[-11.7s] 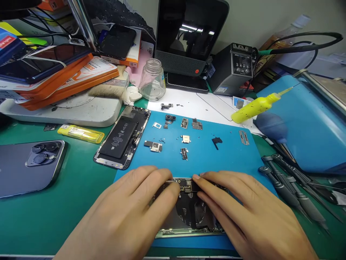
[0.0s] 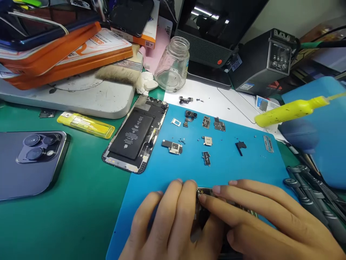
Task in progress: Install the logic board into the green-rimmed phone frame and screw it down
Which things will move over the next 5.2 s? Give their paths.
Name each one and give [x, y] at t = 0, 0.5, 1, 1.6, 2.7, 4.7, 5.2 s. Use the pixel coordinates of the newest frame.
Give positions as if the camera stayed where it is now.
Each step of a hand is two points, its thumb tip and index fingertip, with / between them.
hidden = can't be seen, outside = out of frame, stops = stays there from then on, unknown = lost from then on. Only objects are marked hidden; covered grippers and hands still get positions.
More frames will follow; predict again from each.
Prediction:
logic board: [208, 194] [209, 194] [208, 204] hidden hidden hidden hidden
green-rimmed phone frame: [208, 220] [208, 219] [210, 228] [209, 227] hidden hidden hidden
right hand: [235, 232]/[198, 207] [217, 203]/[206, 190] [212, 182]/[220, 205] [213, 190]/[233, 219] outside/[326, 203] outside outside/[338, 214]

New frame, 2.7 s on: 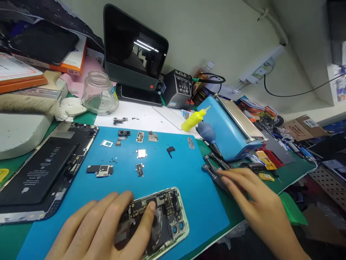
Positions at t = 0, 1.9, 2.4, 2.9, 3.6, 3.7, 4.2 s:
silver knurled screwdriver: hidden [239, 179] [235, 179] [252, 166] [220, 170] stops
right hand: [224, 175]/[217, 170] [240, 169]/[228, 166] [233, 170]/[229, 174] [252, 159]/[247, 161] [218, 169]/[220, 149] [217, 167]/[219, 146] [215, 170]/[229, 149]

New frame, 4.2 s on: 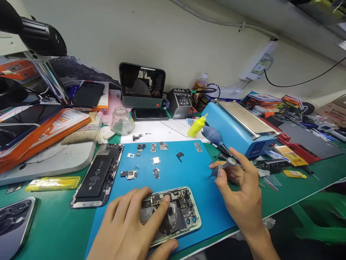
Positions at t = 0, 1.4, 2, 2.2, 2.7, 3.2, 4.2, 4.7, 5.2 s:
silver knurled screwdriver: [222, 168] [202, 172] [185, 188] [186, 187] [186, 187] [186, 186] [181, 198] [183, 200] [221, 183]
left hand: [167, 231]/[163, 198] [150, 209]/[166, 198] [152, 208]/[166, 195] [150, 208]/[166, 196] [149, 208]/[165, 196] [148, 208]/[165, 197] [144, 208]/[164, 197] [142, 209]/[164, 196] [148, 213]/[165, 196]
right hand: [218, 168]/[227, 148] [209, 160]/[204, 148] [181, 186]/[186, 161] [183, 184]/[187, 160] [181, 184]/[187, 160] [183, 183]/[189, 159] [173, 197]/[182, 182] [177, 199]/[187, 184] [198, 193]/[209, 163]

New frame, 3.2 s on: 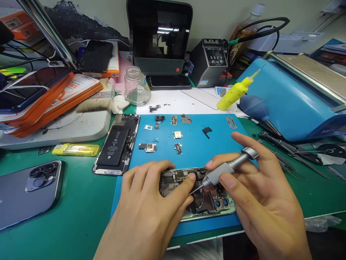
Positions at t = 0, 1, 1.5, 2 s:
silver knurled screwdriver: [227, 169] [220, 184] [225, 186] [317, 174]
left hand: [173, 186]/[192, 176] [168, 185]/[191, 176] [166, 186]/[191, 176] [172, 190]/[192, 175]
right hand: [223, 165]/[232, 135] [208, 181]/[224, 164] [214, 183]/[233, 167] [257, 183]/[280, 141]

